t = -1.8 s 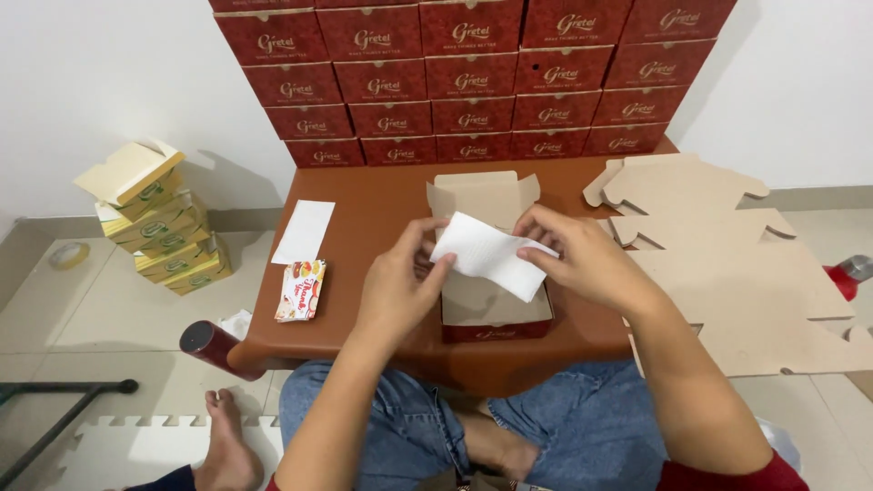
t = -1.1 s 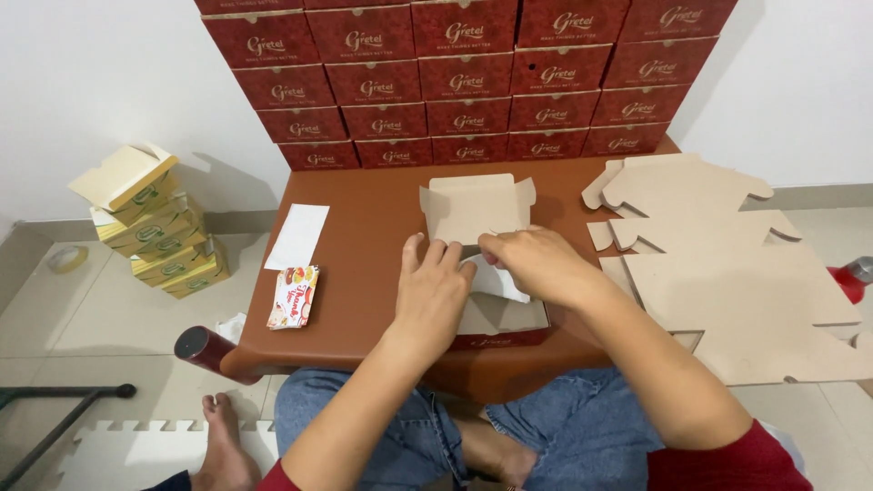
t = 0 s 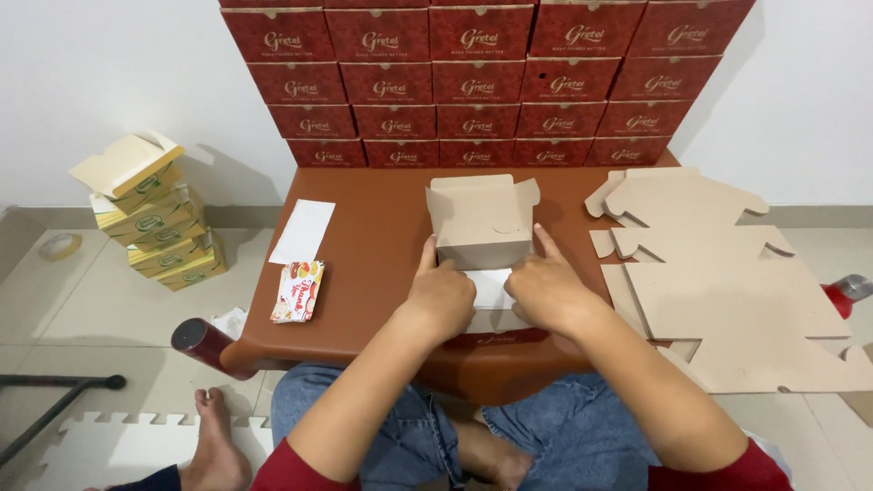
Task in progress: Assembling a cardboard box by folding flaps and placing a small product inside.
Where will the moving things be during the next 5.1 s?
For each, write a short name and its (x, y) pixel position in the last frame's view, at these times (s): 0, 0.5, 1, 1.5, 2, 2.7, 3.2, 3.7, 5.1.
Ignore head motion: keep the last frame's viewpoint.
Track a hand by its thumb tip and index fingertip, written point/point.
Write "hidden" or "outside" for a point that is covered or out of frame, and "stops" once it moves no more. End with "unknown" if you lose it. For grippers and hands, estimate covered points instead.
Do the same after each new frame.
assembled red box with patterned lid: (487, 273) (491, 270) (491, 270) (491, 270) (491, 270) (491, 270) (494, 273) (493, 289) (491, 292)
thank-you card: (299, 291) (299, 291) (291, 286) (281, 288) (407, 320) (495, 308) (491, 316) stops
left hand: (466, 307)/(451, 298) (328, 330)/(265, 281) (306, 319)/(270, 292) (310, 323)/(270, 293) (389, 302)/(390, 263) (463, 295)/(467, 295) (472, 237)/(464, 226) (428, 272)/(429, 252) (435, 312)/(445, 272)
right hand: (525, 303)/(525, 295) (364, 329)/(353, 312) (303, 316)/(303, 296) (292, 286)/(286, 285) (449, 319)/(435, 313) (505, 289)/(507, 291) (535, 190)/(538, 170) (559, 284)/(569, 245) (549, 307)/(537, 269)

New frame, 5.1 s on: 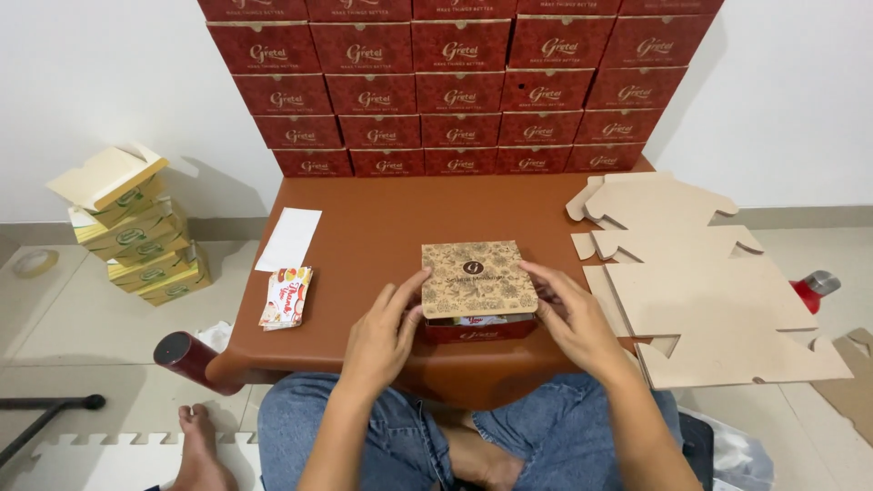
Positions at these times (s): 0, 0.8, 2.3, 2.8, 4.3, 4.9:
assembled red box with patterned lid: (476, 289) (473, 291) (566, 70) outside hidden hidden
left hand: (422, 311)/(430, 271) (430, 330)/(430, 305) (507, 95)/(513, 67) outside (502, 324)/(499, 291) (641, 333)/(620, 263)
right hand: (533, 302)/(519, 266) (537, 320)/(526, 297) (629, 119)/(637, 75) outside (511, 334)/(516, 300) (633, 365)/(651, 323)

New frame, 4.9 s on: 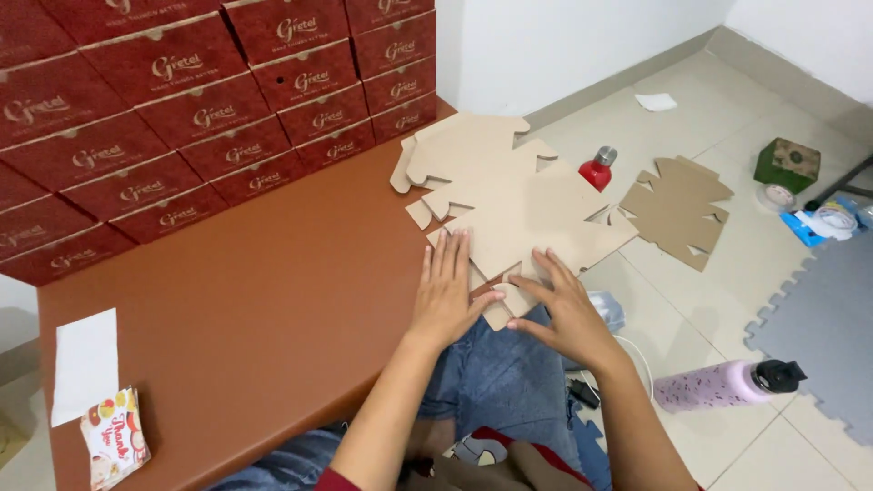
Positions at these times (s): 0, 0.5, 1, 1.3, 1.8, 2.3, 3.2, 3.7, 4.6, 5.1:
flat die-cut cardboard box blank: (518, 202) (518, 202) (518, 202) (519, 203) (518, 202) (505, 211) (262, 337) (267, 329) (287, 336) (289, 317)
left hand: (505, 294)/(465, 234) (506, 295)/(465, 236) (507, 294)/(465, 236) (505, 295)/(465, 236) (502, 295)/(464, 237) (467, 291)/(418, 238) (229, 421)/(228, 417) (225, 418)/(226, 401) (229, 470)/(232, 432) (233, 377)/(194, 358)
right hand: (509, 328)/(510, 280) (516, 322)/(513, 282) (516, 321)/(512, 281) (524, 302)/(512, 285) (536, 305)/(525, 283) (561, 260)/(544, 257) (369, 344)/(354, 325) (291, 447)/(287, 380) (437, 363)/(410, 341) (387, 330)/(378, 302)

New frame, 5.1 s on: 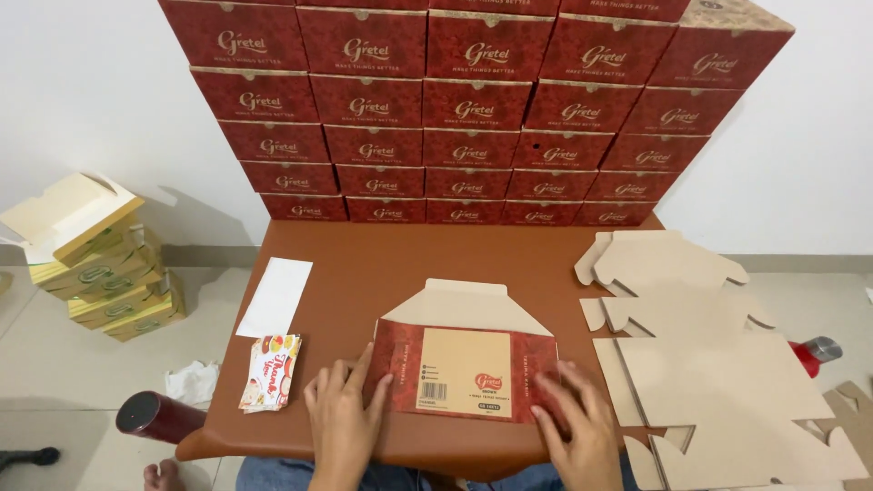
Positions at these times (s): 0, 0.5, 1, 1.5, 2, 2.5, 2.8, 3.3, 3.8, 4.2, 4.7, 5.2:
flat die-cut cardboard box blank: (467, 357) (470, 363) (470, 385) (465, 390) (463, 387) (493, 382) (490, 394) (450, 387) (441, 389) (460, 371) (463, 320) (481, 352)
left hand: (388, 379)/(367, 346) (386, 383)/(374, 347) (401, 400)/(371, 360) (462, 410)/(434, 359) (465, 410)/(450, 363) (468, 410)/(455, 403) (408, 455)/(397, 407) (422, 474)/(396, 406) (432, 485)/(395, 408) outside/(465, 444) (433, 417)/(412, 350) (417, 466)/(430, 450)
right hand: (536, 413)/(539, 380) (417, 435)/(396, 403) (509, 409)/(522, 373) (516, 442)/(544, 392) (514, 365)/(514, 327) (581, 374)/(580, 374) (589, 406)/(613, 352) (462, 458)/(475, 394) (445, 480)/(450, 383) (544, 324)/(546, 312) (516, 416)/(519, 345) (558, 459)/(546, 447)

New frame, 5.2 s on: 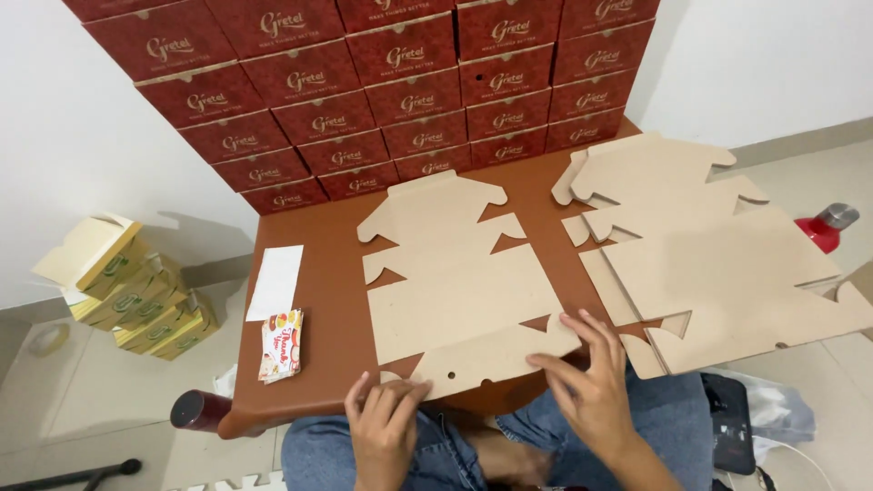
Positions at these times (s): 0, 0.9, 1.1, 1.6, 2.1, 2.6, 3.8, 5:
left hand: (416, 400)/(424, 383) (512, 361)/(487, 310) (517, 361)/(487, 305) (510, 354)/(483, 299) (506, 359)/(482, 302) (504, 361)/(481, 301) (507, 362)/(491, 319) (500, 355)/(482, 315)
right hand: (545, 371)/(530, 362) (518, 356)/(543, 335) (522, 356)/(540, 324) (556, 300)/(555, 273) (515, 237)/(529, 260) (516, 236)/(523, 256) (502, 280)/(489, 262) (484, 241)/(495, 222)

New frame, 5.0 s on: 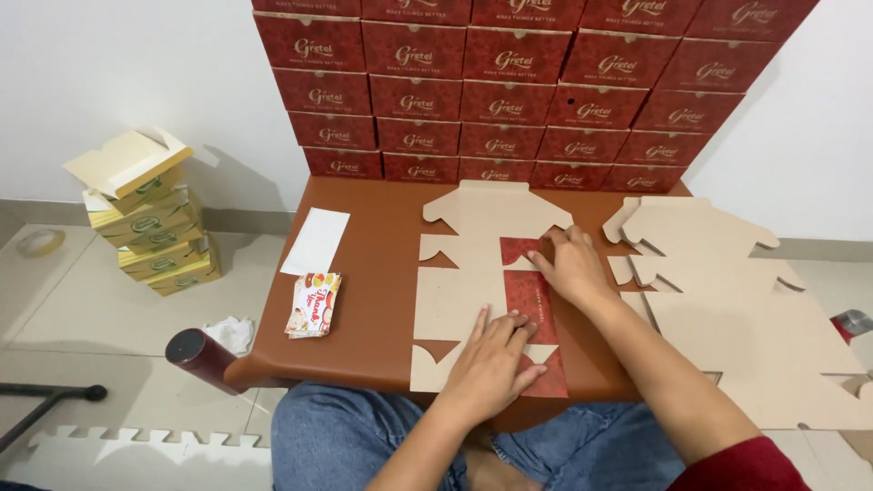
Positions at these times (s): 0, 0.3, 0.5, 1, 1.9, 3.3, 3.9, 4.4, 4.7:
flat die-cut cardboard box blank: (488, 284) (491, 287) (492, 286) (493, 286) (493, 289) (506, 281) stops
left hand: (542, 366)/(530, 323) (546, 368)/(535, 324) (552, 369)/(538, 326) (555, 371)/(540, 331) (554, 372)/(539, 333) (420, 385)/(402, 381) (499, 385)/(497, 359) (466, 372)/(450, 333) (489, 358)/(489, 328)
right hand: (534, 254)/(547, 239) (531, 255)/(552, 229) (533, 258)/(547, 226) (537, 250)/(561, 218) (508, 217)/(529, 197) (550, 393)/(561, 339) (517, 400)/(538, 342) (522, 386)/(512, 348) (511, 398)/(510, 354)

